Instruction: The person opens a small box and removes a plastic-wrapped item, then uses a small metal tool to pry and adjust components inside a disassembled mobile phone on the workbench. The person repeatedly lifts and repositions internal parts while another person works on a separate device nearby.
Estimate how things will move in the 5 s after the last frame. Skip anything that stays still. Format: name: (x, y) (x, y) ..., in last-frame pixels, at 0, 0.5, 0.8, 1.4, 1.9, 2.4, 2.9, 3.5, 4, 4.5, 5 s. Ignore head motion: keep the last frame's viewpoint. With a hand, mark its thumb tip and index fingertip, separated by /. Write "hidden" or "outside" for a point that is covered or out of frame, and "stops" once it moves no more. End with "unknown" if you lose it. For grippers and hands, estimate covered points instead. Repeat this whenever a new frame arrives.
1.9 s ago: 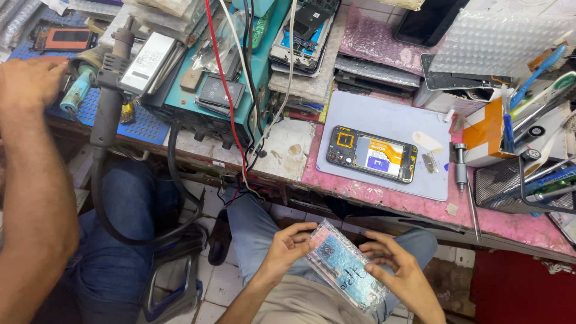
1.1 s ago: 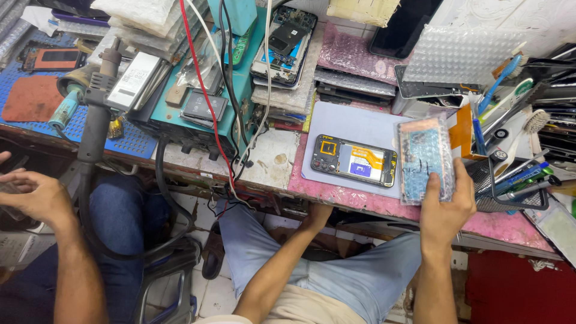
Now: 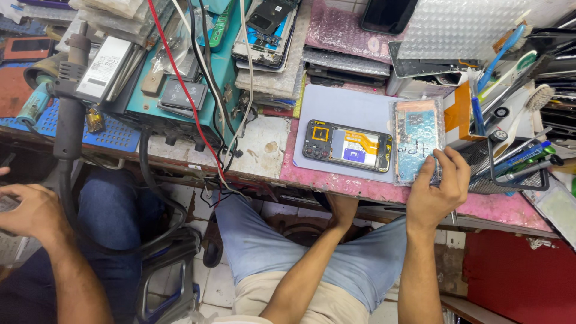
bubble-wrapped phone screen: (419, 140) (417, 141) (418, 144) (418, 144) (418, 144) (418, 144) (418, 144) (415, 144) (404, 225) (339, 265) (312, 273)
small white cardboard box: hidden (354, 214) (343, 231) (332, 254) (341, 267) (344, 278) (337, 272) (337, 271) (327, 257) (312, 250) (316, 260)
left hand: (359, 185)/(334, 166) (352, 238)/(321, 202) (337, 264)/(307, 222) (316, 301)/(289, 254) (295, 300)/(285, 230) (300, 319)/(302, 241) (296, 314)/(301, 239) (299, 313)/(296, 240) (293, 299)/(286, 229) (278, 295)/(270, 224) (286, 305)/(280, 229)
right hand: (429, 160)/(437, 153) (430, 160)/(436, 153) (430, 172)/(435, 166) (373, 244)/(375, 234) (404, 269)/(391, 270) (383, 280)/(392, 233) (374, 242)/(387, 220) (408, 175)/(449, 155) (440, 254)/(441, 224) (384, 281)/(369, 255) (339, 278)/(333, 255)

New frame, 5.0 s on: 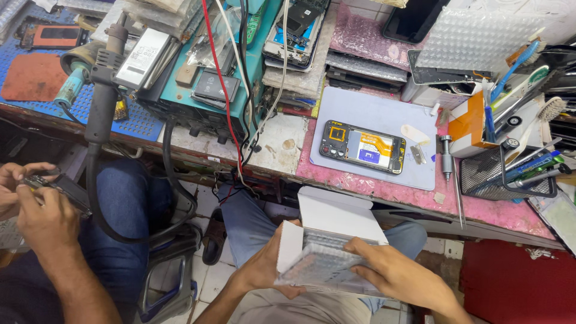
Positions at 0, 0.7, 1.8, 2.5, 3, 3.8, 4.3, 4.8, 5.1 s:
bubble-wrapped phone screen: (328, 265) (345, 275) hidden hidden hidden hidden hidden hidden hidden
small white cardboard box: (331, 253) (343, 259) (355, 255) (340, 254) (338, 250) (334, 220) (350, 211) (361, 206) hidden
left hand: (301, 295)/(296, 222) (293, 291)/(295, 236) (305, 270)/(303, 242) (309, 257)/(304, 238) (320, 277)/(310, 243) (331, 260)/(309, 227) (347, 224)/(328, 187) (362, 201)/(349, 183) (359, 187)/(354, 170)
right hand: (355, 271)/(349, 248) (426, 294)/(401, 251) (396, 281)/(424, 235) (383, 266)/(380, 256) (380, 258)/(374, 256) (339, 227)/(339, 214) (352, 204)/(365, 184) (375, 191)/(377, 183) (362, 192)/(373, 181)

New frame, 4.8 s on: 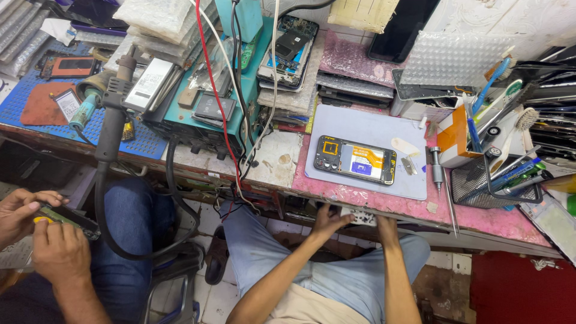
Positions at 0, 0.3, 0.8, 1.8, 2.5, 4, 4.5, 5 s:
small metal razor blade: (409, 166) (409, 166) (409, 166) (366, 146) (326, 139) stops
left hand: (358, 212)/(346, 194) (354, 198)/(349, 181) (346, 248)/(347, 230) (330, 175)/(313, 110) stops
right hand: (372, 202)/(374, 194) (359, 203)/(370, 192) (366, 216)/(370, 210) (366, 155)/(371, 142) (330, 140)/(330, 135) (329, 146)/(327, 142) stops

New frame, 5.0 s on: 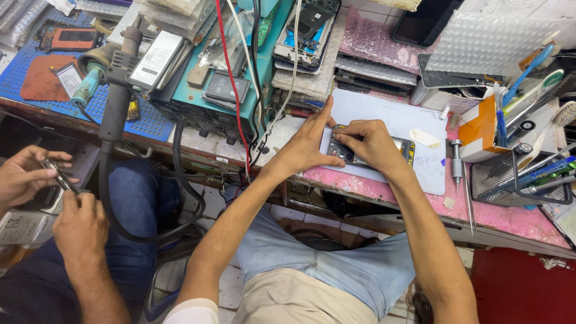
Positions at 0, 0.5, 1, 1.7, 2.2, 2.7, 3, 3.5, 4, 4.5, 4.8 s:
small metal razor blade: (337, 131) (336, 130) (336, 130) (336, 128) (358, 117) (389, 96) (380, 106) (338, 130) stops
left hand: (342, 168)/(327, 96) (342, 168)/(327, 97) (341, 166)/(327, 95) (341, 167)/(327, 95) (332, 147)/(329, 134) (332, 143)/(329, 136) (330, 139)/(326, 134) (313, 149)/(304, 149) (337, 163)/(333, 112) (339, 165)/(330, 109) (340, 165)/(329, 108)
right hand: (340, 138)/(336, 132) (340, 137)/(337, 132) (340, 136)/(338, 130) (341, 133)/(339, 126) (360, 115)/(359, 110) (392, 103)/(391, 89) (386, 103)/(382, 101) (345, 132)/(340, 125) (339, 134)/(338, 126) (339, 135)/(339, 132) (338, 137)/(340, 134)

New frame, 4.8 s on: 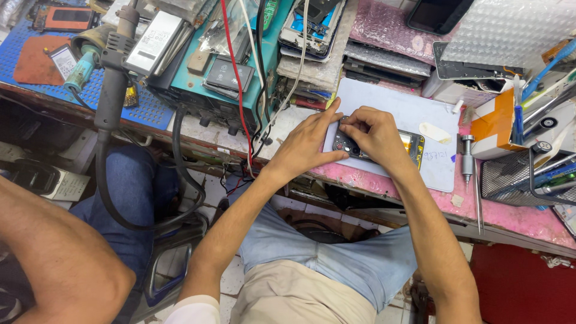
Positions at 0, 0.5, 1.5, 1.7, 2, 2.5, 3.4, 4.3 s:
right hand: (344, 129)/(346, 126) (347, 124)/(347, 121) (343, 128)/(345, 127) (344, 131)/(345, 129) (343, 135)/(343, 131) (342, 134)/(340, 129) (342, 136)/(340, 131) (339, 137)/(335, 131)

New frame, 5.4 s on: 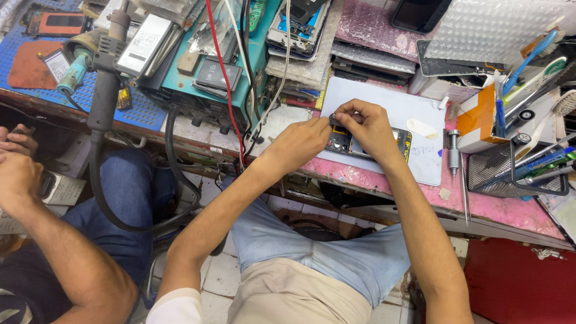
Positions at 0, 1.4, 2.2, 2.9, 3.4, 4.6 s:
small metal razor blade: (334, 119) (333, 122) (330, 124) (327, 125) (326, 124) (346, 106)
left hand: (319, 140)/(318, 137) (334, 156)/(321, 95) (333, 155)/(321, 95) (334, 156)/(320, 97) (333, 156)/(321, 96) (314, 147)/(324, 144)
right hand: (339, 116)/(336, 115) (335, 122)/(336, 121) (332, 131)/(330, 127) (329, 132)/(325, 126) (330, 128)/(327, 122) (352, 106)/(351, 98)

